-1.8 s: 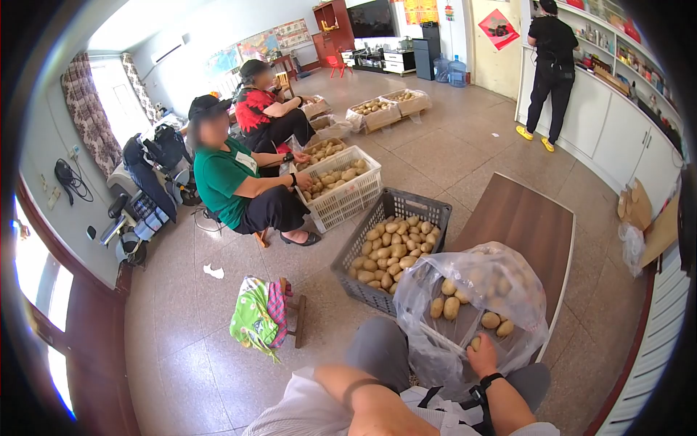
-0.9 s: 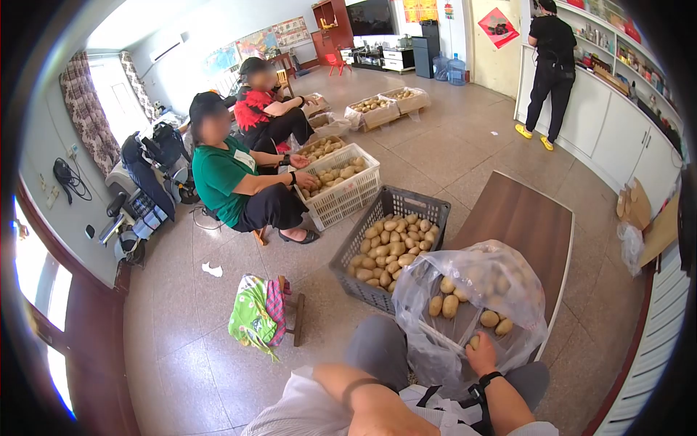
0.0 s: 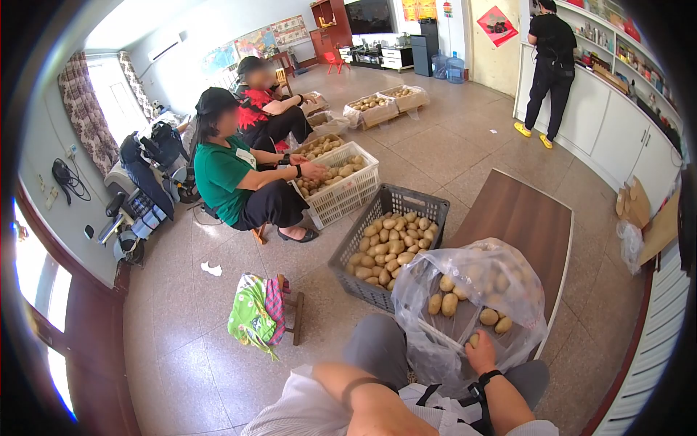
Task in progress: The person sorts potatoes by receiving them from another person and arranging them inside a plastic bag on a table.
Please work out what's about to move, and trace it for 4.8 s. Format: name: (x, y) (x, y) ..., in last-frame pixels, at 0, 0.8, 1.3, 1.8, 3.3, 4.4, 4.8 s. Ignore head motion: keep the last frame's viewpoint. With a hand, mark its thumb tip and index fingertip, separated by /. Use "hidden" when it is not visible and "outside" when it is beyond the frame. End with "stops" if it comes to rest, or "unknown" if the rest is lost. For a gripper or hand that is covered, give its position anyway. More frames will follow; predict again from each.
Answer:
yellow-brown potato: (474, 340) (474, 340) (474, 340) (475, 339) (409, 256) hidden hidden
left hand: outside outside outside outside (405, 245)/(410, 248) (435, 264)/(436, 268) (436, 266)/(435, 271)

